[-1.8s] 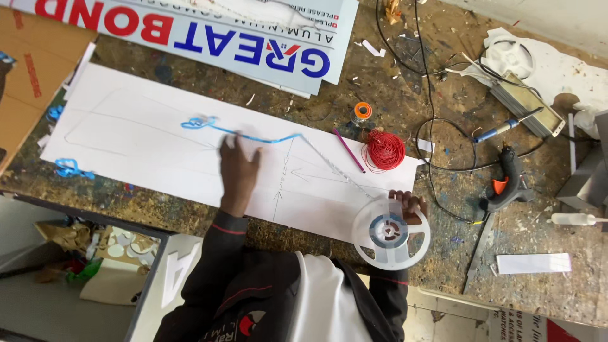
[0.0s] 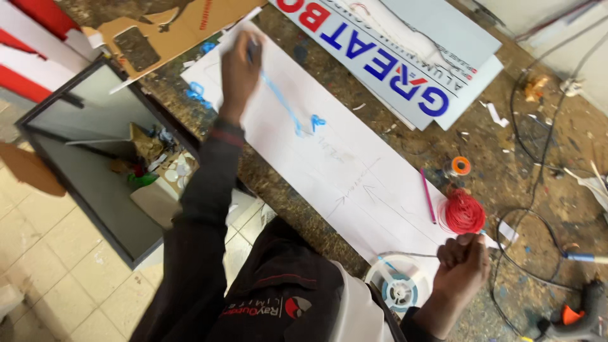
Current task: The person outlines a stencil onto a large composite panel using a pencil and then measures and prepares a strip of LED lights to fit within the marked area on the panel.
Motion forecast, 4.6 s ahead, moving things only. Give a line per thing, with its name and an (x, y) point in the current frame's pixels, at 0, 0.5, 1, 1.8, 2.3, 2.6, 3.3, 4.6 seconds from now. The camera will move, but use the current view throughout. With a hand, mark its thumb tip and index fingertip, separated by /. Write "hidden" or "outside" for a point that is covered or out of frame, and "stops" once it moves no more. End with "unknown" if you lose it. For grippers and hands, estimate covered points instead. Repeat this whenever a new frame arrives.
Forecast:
LED strip with blue backing: (410, 254) (382, 248) (410, 180) (282, 103) (274, 103) (279, 104) (279, 105) (355, 169)
curled blue backing tape: (299, 123) (270, 111) (286, 104) outside stops
left hand: (266, 44)/(266, 45) (303, 122)/(304, 113) (287, 113)/(296, 116) (263, 79)/(270, 85) (268, 92)/(279, 89) (273, 101)/(280, 100) (276, 103)/(280, 110) (212, 96)/(208, 98)
right hand: (474, 234)/(459, 245) (428, 213)/(425, 227) (400, 173)/(391, 172) (283, 105)/(270, 114) (272, 108)/(274, 110) (281, 108)/(280, 106) (280, 109)/(279, 103) (425, 200)/(416, 198)

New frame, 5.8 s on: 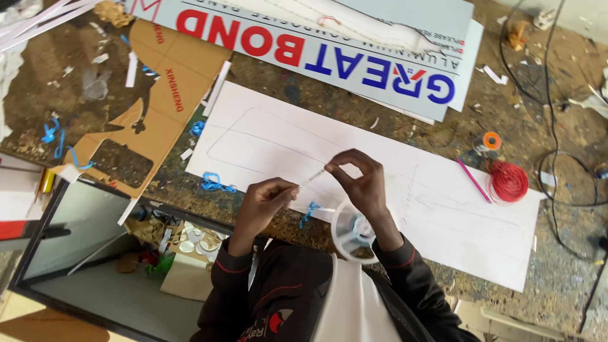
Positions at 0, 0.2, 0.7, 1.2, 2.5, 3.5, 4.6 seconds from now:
LED strip with blue backing: (313, 178) (279, 173) (252, 161) (293, 153) (303, 133) (302, 136) (305, 138)
left hand: (293, 193)/(300, 191) (269, 186)/(274, 179) (243, 146)/(241, 144) (260, 127)/(261, 128) (258, 110)/(257, 108) (258, 113)/(256, 112) (259, 115)/(255, 114)
right hand: (324, 167)/(330, 168) (286, 149)/(291, 152) (253, 144)/(256, 152) (334, 181)/(333, 186) (347, 159)/(348, 168) (347, 161)/(352, 169) (350, 160)/(355, 170)

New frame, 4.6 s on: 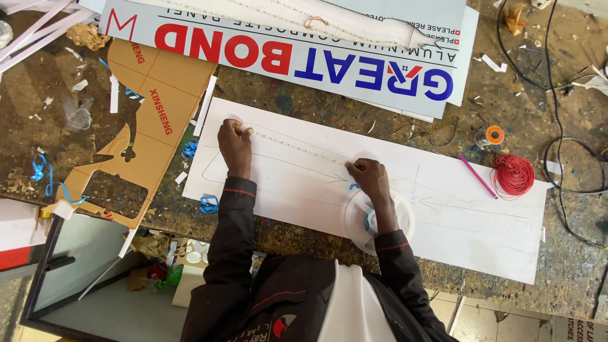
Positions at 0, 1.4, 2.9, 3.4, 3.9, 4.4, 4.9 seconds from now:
white plastic LED strip reel: (378, 219) (378, 219) (375, 231) (437, 224) (437, 224) (448, 215) (489, 217)
LED strip with blue backing: (299, 147) (333, 159) (314, 152) (319, 160) (329, 164) (346, 167) (380, 184)
left hand: (250, 129)/(245, 127) (382, 193)/(378, 186) (344, 151)/(352, 147) (309, 139)/(314, 136) (307, 142)/(309, 141) (394, 193)/(401, 180) (398, 198)/(404, 198)
right hand: (348, 166)/(353, 176) (400, 219)/(413, 210) (358, 209)/(351, 201) (428, 234)/(422, 235) (442, 239)/(434, 239) (421, 234)/(408, 233) (427, 222)/(427, 240)

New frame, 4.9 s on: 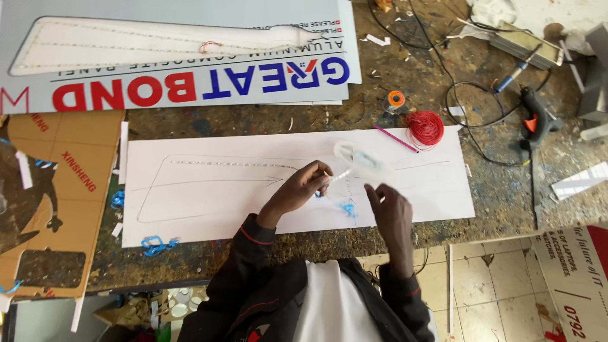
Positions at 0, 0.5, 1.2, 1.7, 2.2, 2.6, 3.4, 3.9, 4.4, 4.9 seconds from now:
white plastic LED strip reel: (365, 161) (276, 167) (303, 156) (233, 142) (216, 123) (247, 144) (266, 174) (189, 142) (164, 138) (177, 134)
LED strip with blue backing: (309, 171) (312, 182) (327, 185) (302, 204) (324, 162) (318, 139) (310, 169) (287, 189) (286, 188) (291, 202)
left hand: (325, 177)/(331, 176) (318, 195)/(322, 192) (303, 159)/(315, 162) (236, 135)/(263, 123) (200, 127)/(202, 123) (232, 129)/(237, 128) (264, 185)/(268, 173) (212, 157)/(207, 151) (193, 150)/(188, 143) (198, 150)/(197, 142)
right hand: (361, 191)/(368, 207) (317, 174)/(306, 166) (340, 193)/(330, 201) (313, 229)/(312, 238) (336, 191)/(336, 188) (297, 176)/(296, 162) (332, 163)/(324, 171) (319, 188)/(333, 165) (306, 178)/(303, 179) (289, 187)/(284, 196)

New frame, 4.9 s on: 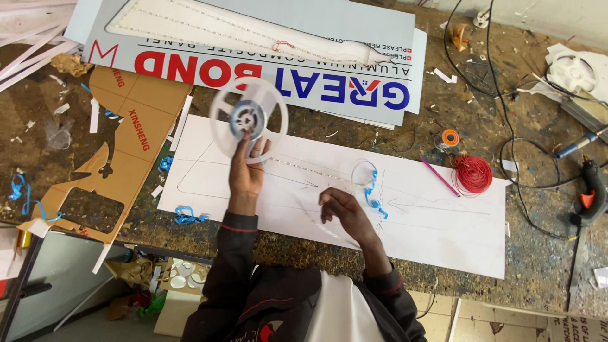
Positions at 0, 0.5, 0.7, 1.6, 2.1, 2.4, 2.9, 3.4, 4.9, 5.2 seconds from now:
white plastic LED strip reel: (248, 120) (286, 144) (290, 142) (152, 131) (96, 130) (103, 94) (366, 171) (448, 148) (473, 115) (473, 115)
LED strip with blue backing: (323, 209) (334, 191) (335, 189) (368, 212) (349, 187) (337, 190) (303, 179) (357, 188) (414, 238) (428, 247)
left hand: (250, 138)/(249, 130) (282, 164)/(277, 153) (284, 163)/(279, 150) (148, 140)/(144, 138) (104, 145)/(101, 141) (110, 124)/(96, 122) (336, 194)/(364, 177) (333, 172)/(333, 171) (394, 232)/(390, 229) (383, 220)/(374, 240)
right hand: (324, 195)/(317, 202) (306, 195)/(302, 201) (297, 204)/(300, 180) (458, 210)/(455, 203) (425, 217)/(419, 231) (351, 226)/(354, 225) (400, 191)/(366, 166) (473, 160)/(470, 157) (428, 236)/(424, 233) (534, 244)/(530, 232)

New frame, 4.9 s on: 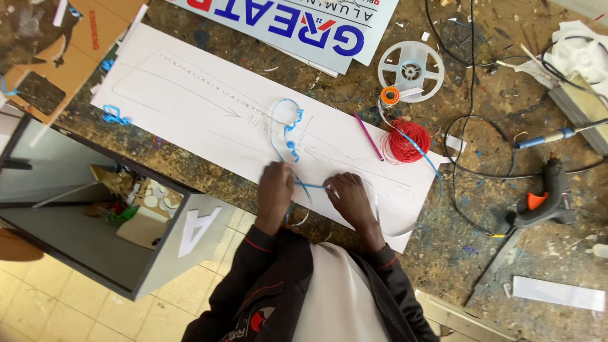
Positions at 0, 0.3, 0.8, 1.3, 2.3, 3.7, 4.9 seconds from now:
LED strip with blue backing: (309, 185) (314, 195) (337, 191) (304, 124) (298, 146) (306, 136) (303, 131)
left hand: (293, 175)/(290, 172) (284, 161)/(275, 180) (301, 161)/(301, 167) (299, 146)/(292, 144) (358, 221)/(344, 226) (259, 117)/(247, 99) (260, 116)/(245, 99)
right hand: (326, 188)/(325, 185) (414, 214)/(416, 202) (420, 203)/(428, 192) (387, 190)/(374, 198) (304, 156)/(312, 149) (458, 224)/(450, 222) (386, 178)/(383, 183)

